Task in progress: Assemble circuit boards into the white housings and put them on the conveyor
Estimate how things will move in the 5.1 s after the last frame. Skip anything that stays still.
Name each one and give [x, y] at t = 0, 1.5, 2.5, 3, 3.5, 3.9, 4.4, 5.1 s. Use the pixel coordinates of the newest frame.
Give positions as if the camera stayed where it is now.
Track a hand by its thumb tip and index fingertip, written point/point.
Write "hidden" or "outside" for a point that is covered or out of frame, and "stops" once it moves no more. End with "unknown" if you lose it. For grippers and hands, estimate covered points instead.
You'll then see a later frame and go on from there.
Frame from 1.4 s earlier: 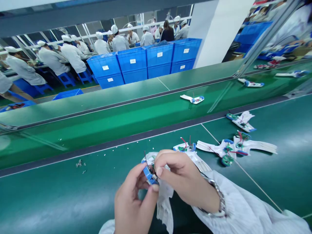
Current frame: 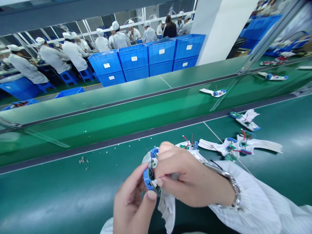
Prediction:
white housing with circuit board: [158, 185] [154, 180] [183, 102] stops
white housing with circuit board: [191, 150] [191, 150] [189, 149] [184, 152] [178, 169] [177, 171] [182, 204] [161, 177]
left hand: [157, 184]/[148, 164] [155, 184]/[149, 168] [160, 174]/[159, 161] [159, 167]/[157, 157] [173, 177]/[158, 149] [174, 197]/[178, 170] [175, 189]/[187, 206] [143, 184]/[146, 162]
right hand: [159, 173]/[172, 188] [162, 178]/[169, 197] [190, 148]/[194, 144] [191, 168]/[184, 161] [192, 181]/[177, 195] [194, 184]/[184, 204] [217, 218]/[202, 213] [177, 183]/[164, 200]

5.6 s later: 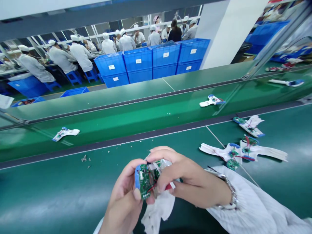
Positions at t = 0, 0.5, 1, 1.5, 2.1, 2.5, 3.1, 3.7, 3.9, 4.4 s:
white housing with circuit board: [156, 187] [158, 177] [159, 181] [157, 176] [155, 175] [153, 175] [168, 125] [179, 103] stops
white housing with circuit board: [66, 133] [66, 133] [66, 133] [66, 133] [66, 133] [66, 133] [66, 133] [105, 147] [117, 151] [160, 200]
left hand: [141, 188]/[147, 165] [157, 181]/[147, 162] [160, 192]/[152, 167] [159, 191]/[152, 166] [161, 183]/[150, 166] [149, 180]/[144, 165] [152, 173]/[142, 151] [134, 176]/[136, 166] [114, 159]/[128, 158] [151, 185]/[160, 184]
right hand: [162, 188]/[158, 197] [161, 165]/[165, 181] [161, 178]/[175, 195] [164, 179]/[179, 194] [163, 176]/[174, 195] [162, 172]/[168, 195] [172, 112]/[171, 117] unknown

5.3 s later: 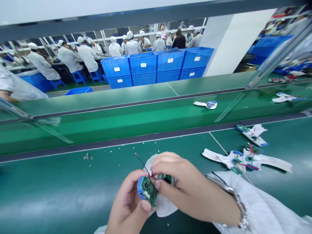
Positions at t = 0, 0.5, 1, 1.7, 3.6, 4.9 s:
white housing with circuit board: [157, 192] [153, 190] [153, 193] [154, 188] [203, 102] [203, 102]
white housing with circuit board: [226, 160] [226, 160] [226, 160] [226, 160] [218, 144] [154, 172]
left hand: [150, 197]/[148, 173] [151, 190]/[148, 174] [157, 202]/[153, 177] [159, 201]/[157, 180] [174, 194]/[177, 182] [159, 184]/[158, 176]
right hand: [156, 179]/[153, 185] [158, 175]/[161, 190] [161, 188]/[169, 203] [166, 190]/[178, 205] [211, 137]/[213, 119] [165, 175]/[170, 185]

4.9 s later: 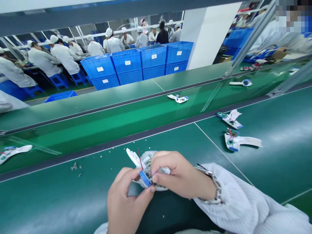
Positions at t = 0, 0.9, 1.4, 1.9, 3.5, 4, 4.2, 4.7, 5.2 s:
white housing with circuit board: [144, 170] [138, 169] [154, 175] [150, 178] [154, 163] [181, 100] stops
white housing with circuit board: [241, 141] [241, 141] [241, 141] [241, 141] [241, 141] [239, 136] [235, 137] [198, 167] [175, 170]
left hand: [149, 182]/[147, 174] [138, 173]/[134, 169] [159, 181]/[154, 171] [154, 191]/[146, 165] [156, 178]/[146, 153] unknown
right hand: [151, 173]/[156, 181] [151, 161]/[148, 173] [156, 154]/[148, 163] [160, 181]/[172, 196] [156, 150]/[163, 158] [236, 129]/[238, 127] [237, 140]/[239, 138] [189, 184]/[187, 179] [188, 228]/[174, 218]

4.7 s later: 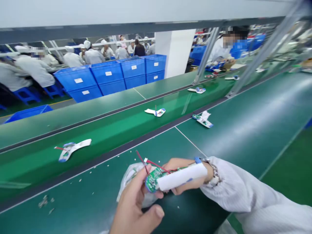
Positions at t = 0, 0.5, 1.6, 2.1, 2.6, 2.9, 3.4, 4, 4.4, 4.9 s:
white housing with circuit board: [175, 177] [153, 186] [119, 215] [114, 210] [115, 211] [119, 208] [120, 206] [126, 206] [122, 118] [128, 108]
white housing with circuit board: [73, 149] [73, 149] [73, 149] [73, 149] [73, 149] [73, 149] [73, 149] [73, 149] [73, 149] [143, 121]
left hand: [156, 192]/[150, 166] [135, 193]/[129, 173] [118, 196]/[120, 189] [112, 189]/[115, 185] [118, 206]/[118, 183] [120, 211]/[121, 185] [127, 215]/[126, 189] [141, 210]/[128, 190] [127, 168]/[113, 154] [139, 183]/[140, 171]
right hand: [169, 196]/[169, 191] outside [143, 195]/[132, 200] [133, 217]/outside [128, 199]/[143, 210] [136, 198]/[151, 207] [139, 203]/[157, 205] [140, 214]/[153, 219] [130, 116]/[132, 115] [144, 122]/[146, 119]

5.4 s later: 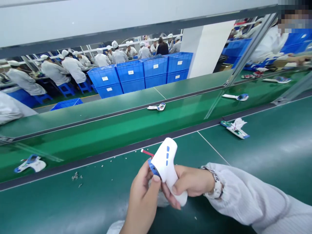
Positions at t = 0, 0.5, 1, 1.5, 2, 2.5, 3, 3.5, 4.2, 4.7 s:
white housing with circuit board: [166, 168] [148, 187] [156, 191] [150, 185] [148, 187] [148, 188] [149, 186] [156, 115] [170, 111] [170, 111]
white housing with circuit board: [30, 164] [30, 164] [30, 164] [30, 164] [30, 164] [30, 164] [30, 164] [30, 164] [110, 160] [147, 223]
left hand: [158, 169]/[160, 160] [140, 180]/[146, 172] [144, 190]/[147, 172] [139, 179]/[135, 167] [146, 193]/[144, 174] [150, 194]/[146, 175] [151, 192]/[142, 175] [149, 190]/[144, 166] [101, 174]/[111, 176] [143, 201]/[152, 221]
right hand: [170, 193]/[166, 196] [157, 162]/[156, 162] [148, 175]/[141, 177] [155, 163]/[157, 177] [155, 183]/[165, 196] [156, 185]/[170, 196] [157, 192]/[170, 205] [151, 117]/[152, 116] [133, 158]/[127, 160] [166, 176]/[156, 190]

